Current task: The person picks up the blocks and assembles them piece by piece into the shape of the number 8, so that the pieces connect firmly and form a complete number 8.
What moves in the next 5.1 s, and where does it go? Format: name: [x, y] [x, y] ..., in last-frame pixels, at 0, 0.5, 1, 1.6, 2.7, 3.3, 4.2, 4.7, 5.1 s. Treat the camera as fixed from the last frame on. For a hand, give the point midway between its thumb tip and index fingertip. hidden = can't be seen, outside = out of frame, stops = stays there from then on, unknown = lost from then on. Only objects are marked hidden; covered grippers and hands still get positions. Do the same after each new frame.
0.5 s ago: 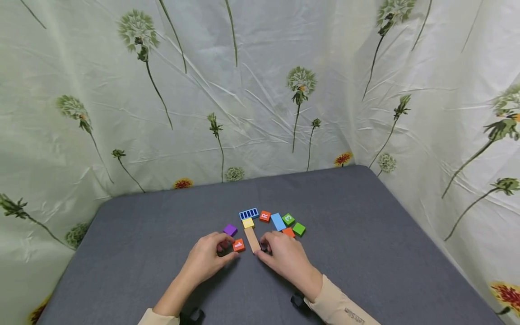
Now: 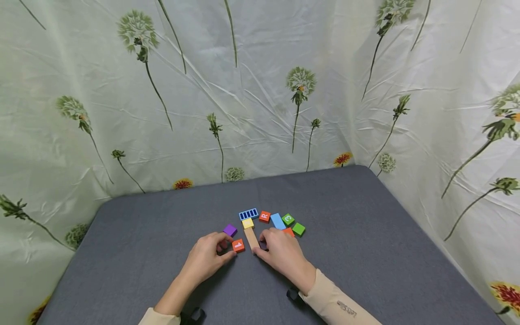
long plain wooden block: [252, 240] [252, 240] [252, 240] [255, 241] [261, 255] [262, 259] [264, 268] stops
right hand: [254, 250] [252, 250] [253, 252] [260, 253] [267, 259] [268, 261] [271, 270] stops

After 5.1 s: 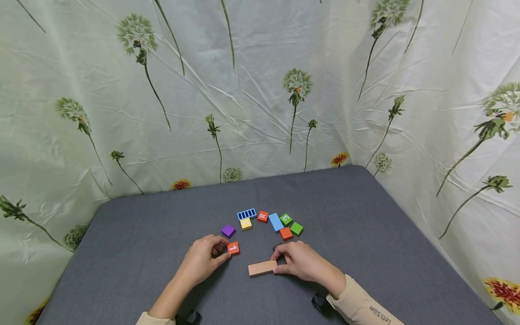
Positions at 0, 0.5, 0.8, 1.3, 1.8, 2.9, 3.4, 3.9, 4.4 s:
orange-red square block with white number 1: [233, 248] [235, 253] [237, 255] [239, 257] stops
left hand: [226, 254] [229, 259] [231, 261] [233, 263] stops

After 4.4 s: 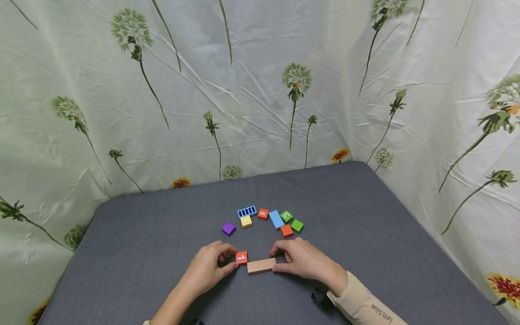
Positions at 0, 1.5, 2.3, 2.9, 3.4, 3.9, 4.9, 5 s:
right hand: [269, 265] [277, 249] [278, 250] stops

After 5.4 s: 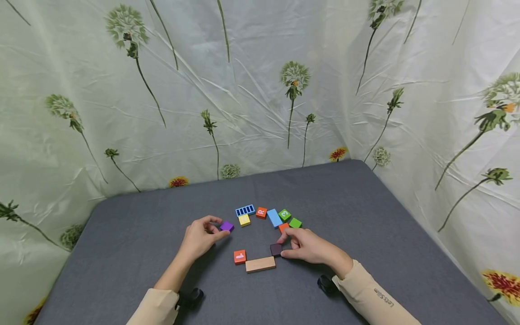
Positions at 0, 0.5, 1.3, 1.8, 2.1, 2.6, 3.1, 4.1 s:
purple square block: [227, 227] [227, 227] [226, 227] [226, 230] [227, 233] [230, 249] [240, 270] [242, 280]
left hand: [222, 229] [223, 230] [222, 231] [222, 233] [223, 237] [227, 255] [236, 277] [239, 287]

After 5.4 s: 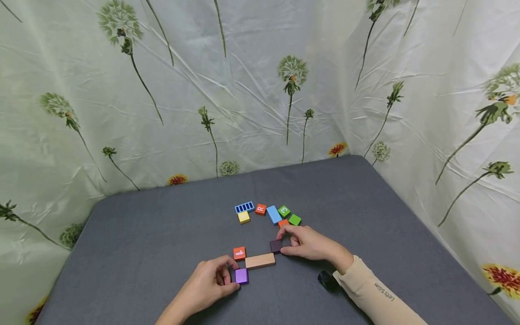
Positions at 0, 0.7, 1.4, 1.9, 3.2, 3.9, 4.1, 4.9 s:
plain orange square block: [284, 223] [284, 223] [284, 227] [284, 229] [286, 231] [290, 243] [289, 247] [284, 261]
right hand: [277, 248] [282, 232] [284, 228] [284, 231] [288, 233] [292, 246] [291, 251] [285, 265]

